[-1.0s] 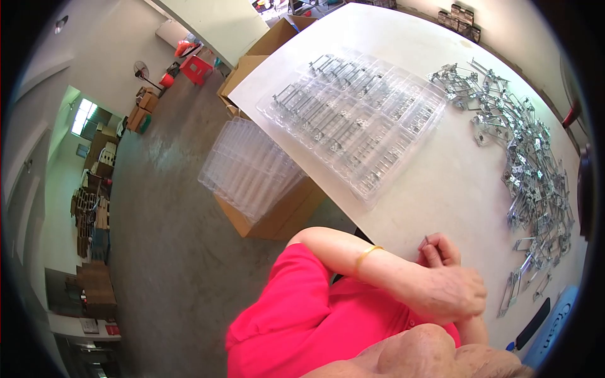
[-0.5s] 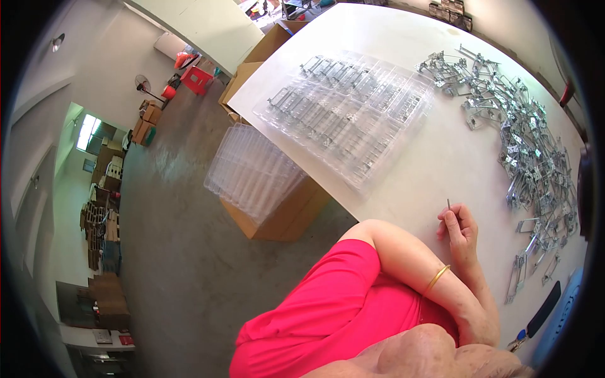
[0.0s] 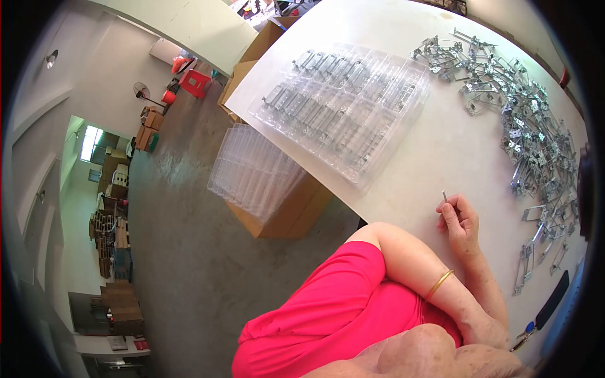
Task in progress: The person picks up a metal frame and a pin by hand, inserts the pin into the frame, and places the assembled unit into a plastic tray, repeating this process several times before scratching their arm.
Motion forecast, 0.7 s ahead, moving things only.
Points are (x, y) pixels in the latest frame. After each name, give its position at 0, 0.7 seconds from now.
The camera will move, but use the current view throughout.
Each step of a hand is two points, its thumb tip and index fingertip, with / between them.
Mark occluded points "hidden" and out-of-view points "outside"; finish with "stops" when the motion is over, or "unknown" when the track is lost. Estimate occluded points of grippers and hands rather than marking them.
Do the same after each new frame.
left hand: (470, 377)/(474, 366) (484, 353)/(485, 346)

